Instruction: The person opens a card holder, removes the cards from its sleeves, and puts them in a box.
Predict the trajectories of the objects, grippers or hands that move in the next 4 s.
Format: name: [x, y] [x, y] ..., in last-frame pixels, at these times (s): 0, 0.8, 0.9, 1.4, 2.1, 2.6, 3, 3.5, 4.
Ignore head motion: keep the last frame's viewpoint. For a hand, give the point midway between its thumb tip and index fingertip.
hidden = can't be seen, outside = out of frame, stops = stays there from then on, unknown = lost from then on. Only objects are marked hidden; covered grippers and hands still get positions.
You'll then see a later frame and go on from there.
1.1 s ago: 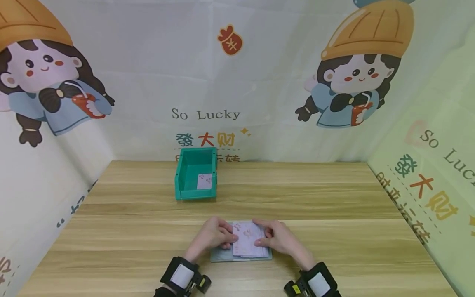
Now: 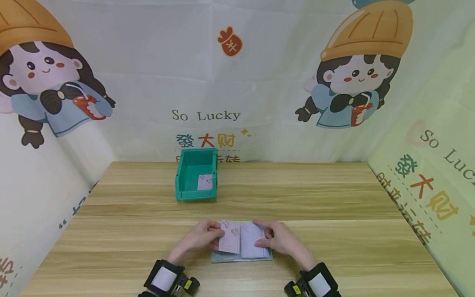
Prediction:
pink floral card: [230, 237] [208, 210] [205, 206] [198, 194] [202, 178] [200, 172] [200, 175] [204, 177] [206, 179]
left hand: [221, 227] [200, 201] [197, 196] [190, 185] [192, 171] [189, 164] [191, 168] [196, 171] [200, 176]

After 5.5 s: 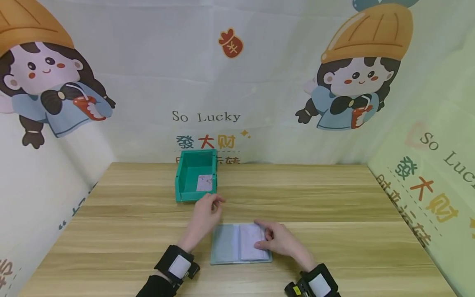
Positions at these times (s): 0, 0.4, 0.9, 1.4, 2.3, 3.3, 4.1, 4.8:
left hand: [218, 200] [232, 231] [233, 232] [232, 232] [233, 219] [220, 221] [234, 231] [237, 233]

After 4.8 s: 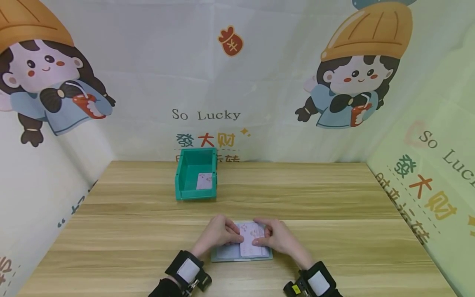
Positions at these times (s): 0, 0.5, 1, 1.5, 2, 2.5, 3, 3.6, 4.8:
pink floral card: [251, 239] [251, 239] [251, 239] [251, 239] [249, 239] [248, 239] [245, 239] [241, 238] [216, 221]
left hand: [237, 231] [236, 230] [236, 229] [236, 228] [234, 227] [235, 227] [233, 226] [231, 225] [209, 210]

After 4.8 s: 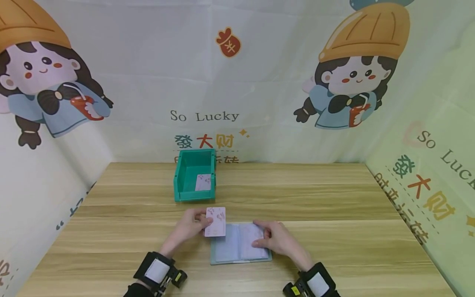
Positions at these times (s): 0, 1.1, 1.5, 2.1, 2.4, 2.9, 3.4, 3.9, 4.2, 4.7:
pink floral card: [215, 222] [198, 188] [195, 179] [199, 173] [202, 176] [204, 179] stops
left hand: [208, 212] [187, 181] [185, 173] [191, 168] [193, 170] [196, 174] [198, 180] [197, 185] [198, 186] [209, 188]

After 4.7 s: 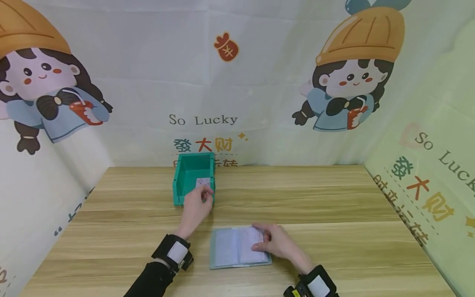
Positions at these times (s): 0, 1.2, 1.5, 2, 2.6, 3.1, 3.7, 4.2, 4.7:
left hand: [208, 192] [229, 235] [229, 234] [229, 234] [228, 232] [224, 228] [218, 226] [235, 231] [236, 233]
right hand: [245, 229] [245, 228] [245, 226] [244, 225] [244, 229] [234, 239] [248, 228] stops

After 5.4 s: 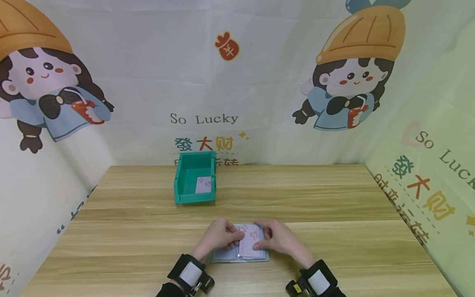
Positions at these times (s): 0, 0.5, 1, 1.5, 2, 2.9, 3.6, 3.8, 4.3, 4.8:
pink floral card: [250, 240] [249, 240] [250, 240] [248, 240] [247, 240] [242, 240] [233, 237] [230, 236] [218, 221] [208, 201]
left hand: [236, 231] [235, 232] [235, 231] [234, 232] [235, 233] [231, 230] [224, 223] [222, 223] [210, 210] [199, 192]

